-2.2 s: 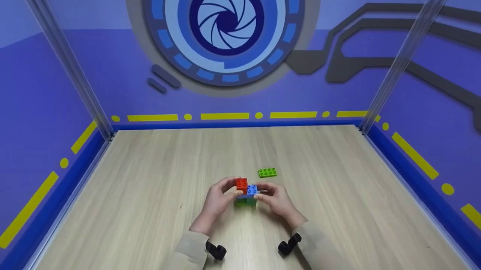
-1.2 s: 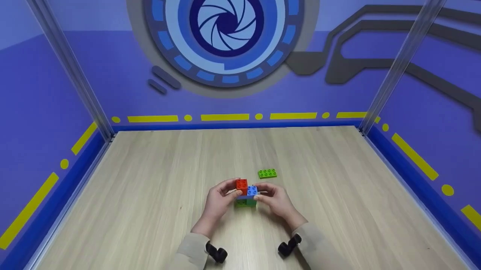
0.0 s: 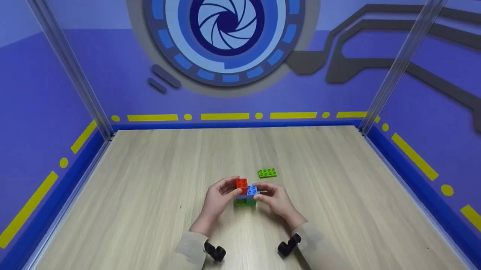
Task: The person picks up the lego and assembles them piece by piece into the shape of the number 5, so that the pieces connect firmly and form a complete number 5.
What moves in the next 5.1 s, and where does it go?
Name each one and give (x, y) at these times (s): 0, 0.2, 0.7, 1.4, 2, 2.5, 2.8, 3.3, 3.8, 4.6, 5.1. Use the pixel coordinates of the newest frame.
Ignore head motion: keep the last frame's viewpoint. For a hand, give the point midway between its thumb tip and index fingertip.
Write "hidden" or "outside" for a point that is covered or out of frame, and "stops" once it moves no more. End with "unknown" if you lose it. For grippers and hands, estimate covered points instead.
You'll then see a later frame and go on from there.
right hand: (256, 192) (256, 192) (256, 192) (257, 192) (261, 186) (274, 175) (276, 172) (274, 173) (272, 176) (270, 176) (265, 173)

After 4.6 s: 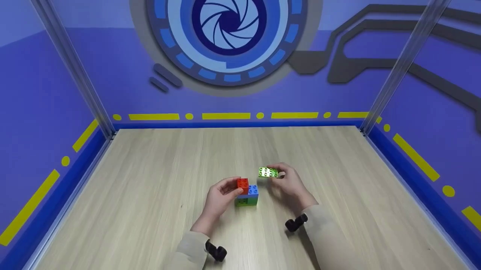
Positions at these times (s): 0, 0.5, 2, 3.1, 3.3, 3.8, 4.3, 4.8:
lime green flat lego plate: (268, 173) (261, 171) (249, 180) stops
right hand: (271, 175) (266, 173) (254, 181) stops

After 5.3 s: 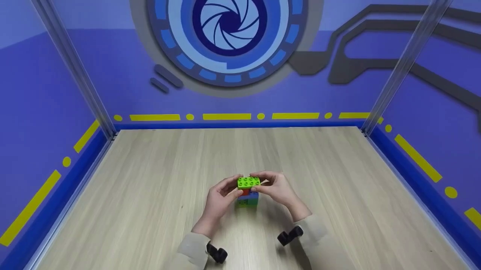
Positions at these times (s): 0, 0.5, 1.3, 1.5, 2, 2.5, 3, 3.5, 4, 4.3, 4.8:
lime green flat lego plate: (249, 182) (248, 182) (248, 182) (249, 182) (249, 182) (248, 182) (245, 177) (244, 173) (242, 170) stops
red, blue and green lego stack: (248, 197) (248, 196) (248, 196) (248, 196) (248, 197) (247, 197) (245, 194) (245, 191) (244, 189) stops
right hand: (254, 183) (254, 184) (254, 184) (256, 185) (258, 192) (258, 193) (256, 191) (255, 189) stops

